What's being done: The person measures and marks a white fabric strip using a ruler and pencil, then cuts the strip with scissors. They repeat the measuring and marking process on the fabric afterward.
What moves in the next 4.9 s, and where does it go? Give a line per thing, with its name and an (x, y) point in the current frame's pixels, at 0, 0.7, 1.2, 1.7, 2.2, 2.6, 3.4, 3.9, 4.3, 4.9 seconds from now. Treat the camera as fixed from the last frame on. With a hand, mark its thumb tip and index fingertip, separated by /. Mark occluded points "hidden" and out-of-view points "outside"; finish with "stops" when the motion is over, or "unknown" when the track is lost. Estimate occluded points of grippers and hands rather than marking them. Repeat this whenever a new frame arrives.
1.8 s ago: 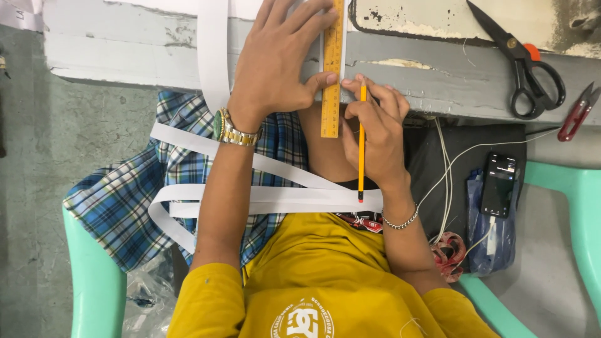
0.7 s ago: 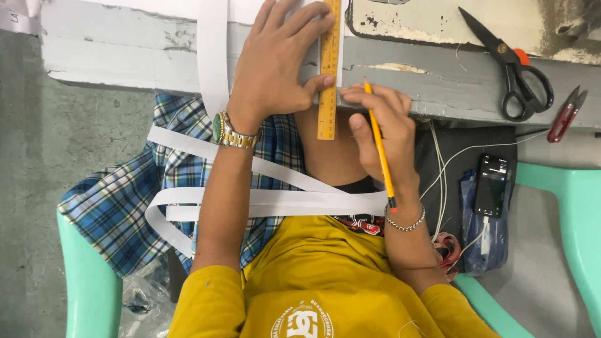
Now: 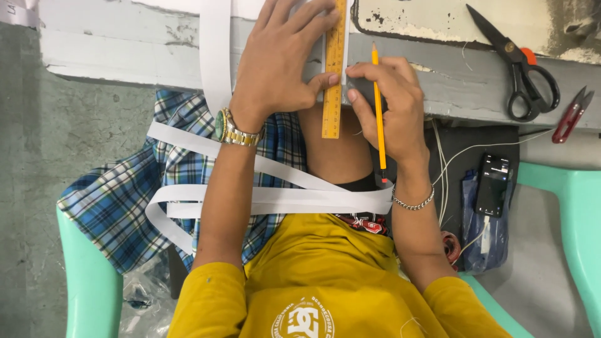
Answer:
yellow pencil with pink eraser: (379, 113) (437, 67) (428, 60) (413, 66) (413, 66) (414, 69) (421, 68) (425, 63) (421, 70) (420, 62)
right hand: (351, 88)/(350, 74) (384, 47)/(355, 63) (369, 40)/(361, 45) (358, 45)/(349, 50) (355, 47)/(348, 51) (356, 48)/(348, 56) (357, 58)/(349, 74) (358, 65)/(349, 83) (365, 51)/(364, 58) (362, 48)/(360, 59)

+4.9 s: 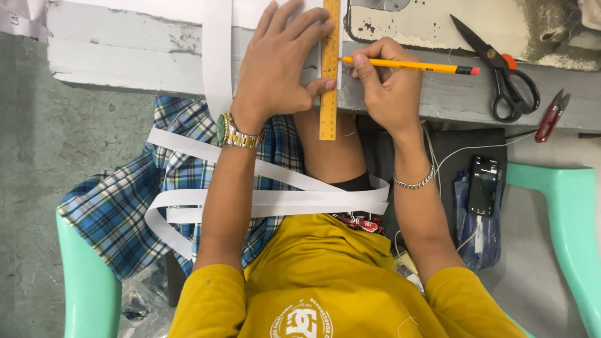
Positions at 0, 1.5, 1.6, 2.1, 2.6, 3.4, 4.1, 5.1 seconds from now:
yellow pencil with pink eraser: (410, 65) (409, 20) (409, 18) outside outside (412, 106) (509, 214) (499, 187)
left hand: (339, 83)/(329, 26) (335, 84)/(329, 24) (336, 84)/(329, 23) (338, 83)/(329, 23) (337, 84)/(328, 26) (336, 85)/(330, 26) (356, 90)/(342, 32) (351, 84)/(336, 23)
right hand: (356, 52)/(355, 63) (353, 18)/(354, 36) (353, 17)/(354, 33) outside/(355, 16) outside (402, 56)/(399, 53) (478, 197)/(509, 211) (469, 176)/(501, 183)

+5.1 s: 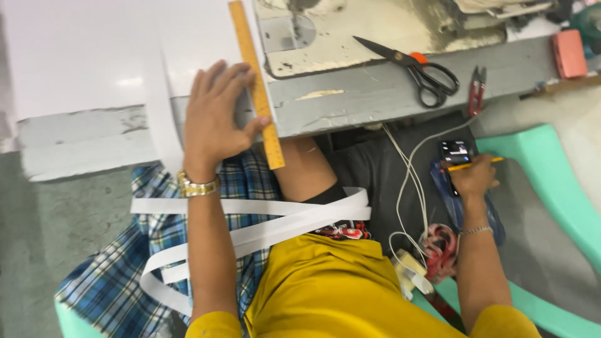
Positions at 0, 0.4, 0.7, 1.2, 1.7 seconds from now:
yellow pencil with pink eraser: (474, 164) (471, 164) (471, 164) (470, 166) (300, 109)
right hand: (443, 163)/(475, 160) (441, 163)/(471, 163) (440, 163)/(472, 163) (440, 157)/(470, 161) (283, 108)/(278, 78)

